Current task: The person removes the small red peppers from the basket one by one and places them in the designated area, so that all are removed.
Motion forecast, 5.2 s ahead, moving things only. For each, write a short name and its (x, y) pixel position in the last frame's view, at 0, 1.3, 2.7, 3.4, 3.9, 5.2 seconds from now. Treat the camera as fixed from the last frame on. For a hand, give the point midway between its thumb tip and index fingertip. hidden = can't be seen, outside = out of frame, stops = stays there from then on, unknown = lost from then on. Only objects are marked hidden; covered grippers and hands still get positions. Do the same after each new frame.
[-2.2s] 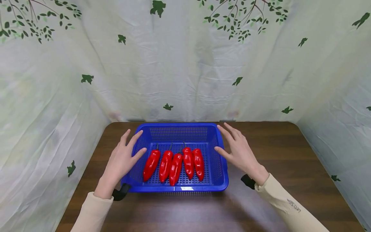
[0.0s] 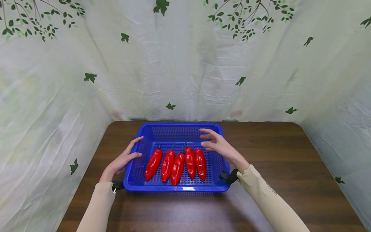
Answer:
small red pepper: (201, 164) (201, 164) (198, 161) (197, 154) (201, 151) (222, 144)
right hand: (196, 136) (190, 149) (189, 151) (189, 144) (194, 140) (217, 133)

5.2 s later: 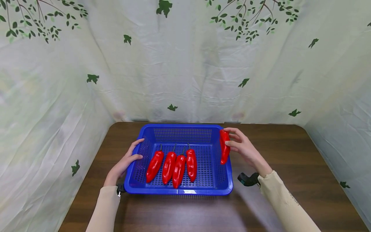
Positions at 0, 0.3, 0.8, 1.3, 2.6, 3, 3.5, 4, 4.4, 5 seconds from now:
small red pepper: (225, 146) (229, 147) (234, 148) (237, 150) (238, 158) (239, 159) (232, 158) (233, 158) stops
right hand: (219, 136) (224, 136) (229, 137) (232, 139) (232, 147) (232, 148) (231, 149) (229, 150) (234, 150) (233, 150)

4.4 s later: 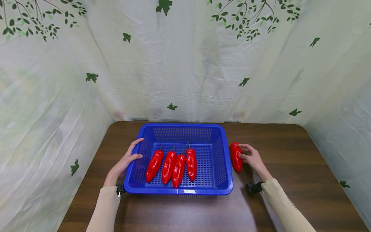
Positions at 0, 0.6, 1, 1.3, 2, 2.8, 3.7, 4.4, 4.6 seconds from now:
right hand: (234, 150) (234, 150) (235, 148) (237, 146) (233, 141) (217, 136) (197, 138) (191, 142) (190, 144)

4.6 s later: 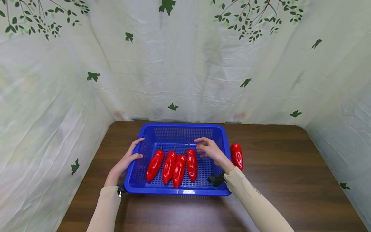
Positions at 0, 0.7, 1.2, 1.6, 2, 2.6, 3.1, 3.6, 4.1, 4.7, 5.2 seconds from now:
small red pepper: (192, 165) (192, 165) (193, 166) (191, 167) (190, 165) (190, 160) (193, 157) (198, 154) (206, 153) (216, 150) (223, 149)
right hand: (191, 144) (185, 150) (181, 155) (181, 157) (180, 154) (180, 149) (185, 145) (190, 142) (198, 140) (209, 137) (217, 136)

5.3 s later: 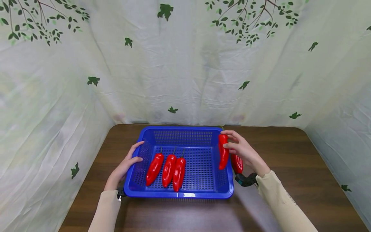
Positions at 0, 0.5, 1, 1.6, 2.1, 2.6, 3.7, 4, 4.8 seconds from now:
small red pepper: (224, 151) (230, 152) (235, 152) (241, 154) (245, 155) (247, 157) (246, 159) stops
right hand: (218, 138) (224, 139) (230, 140) (237, 141) (241, 143) (244, 146) (240, 148) stops

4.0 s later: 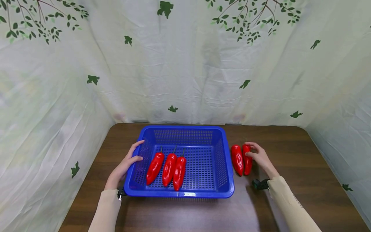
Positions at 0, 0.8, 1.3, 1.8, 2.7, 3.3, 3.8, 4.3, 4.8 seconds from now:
right hand: (240, 148) (241, 148) (242, 144) (235, 139) (217, 139) (204, 141) (196, 143) (187, 146) (183, 149)

